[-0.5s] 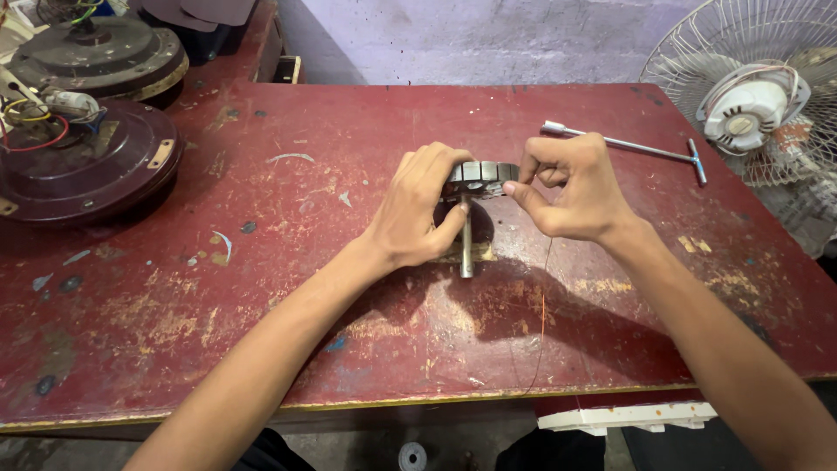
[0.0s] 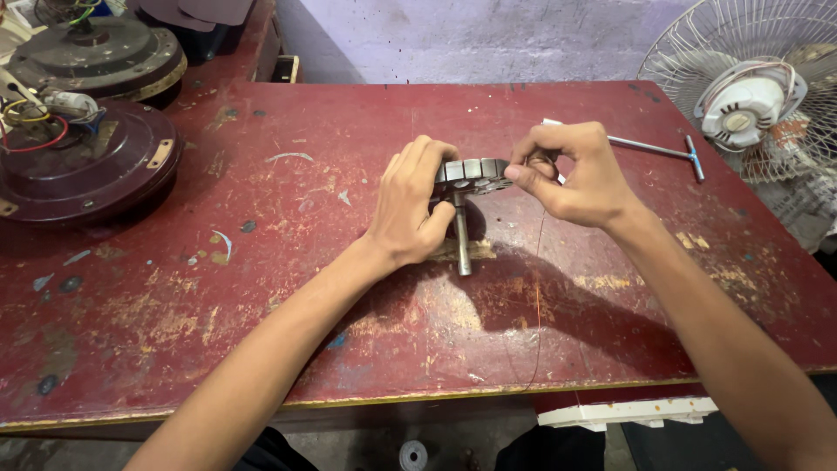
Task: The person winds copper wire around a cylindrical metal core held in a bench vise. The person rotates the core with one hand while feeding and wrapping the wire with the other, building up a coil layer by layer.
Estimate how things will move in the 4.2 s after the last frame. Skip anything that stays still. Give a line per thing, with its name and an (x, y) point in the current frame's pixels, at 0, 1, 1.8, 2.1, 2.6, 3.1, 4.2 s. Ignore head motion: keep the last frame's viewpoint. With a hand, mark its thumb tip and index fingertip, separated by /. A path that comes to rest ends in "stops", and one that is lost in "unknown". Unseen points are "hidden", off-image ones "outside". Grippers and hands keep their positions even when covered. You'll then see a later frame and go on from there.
thin copper wire: (539, 255) (536, 260) (540, 246) (531, 251) (532, 244) (557, 242) (558, 207)
left hand: (446, 205)/(448, 161) (472, 189)/(455, 160) (464, 194)/(458, 160) (466, 194)/(458, 162) (462, 196)/(462, 152) (464, 192)/(460, 142) (464, 193)/(462, 139)
right hand: (513, 172)/(517, 171) (504, 169)/(511, 166) (503, 157)/(501, 156) (487, 149)/(488, 148) (445, 138)/(448, 128) (476, 134)/(464, 125) (479, 129)/(477, 130)

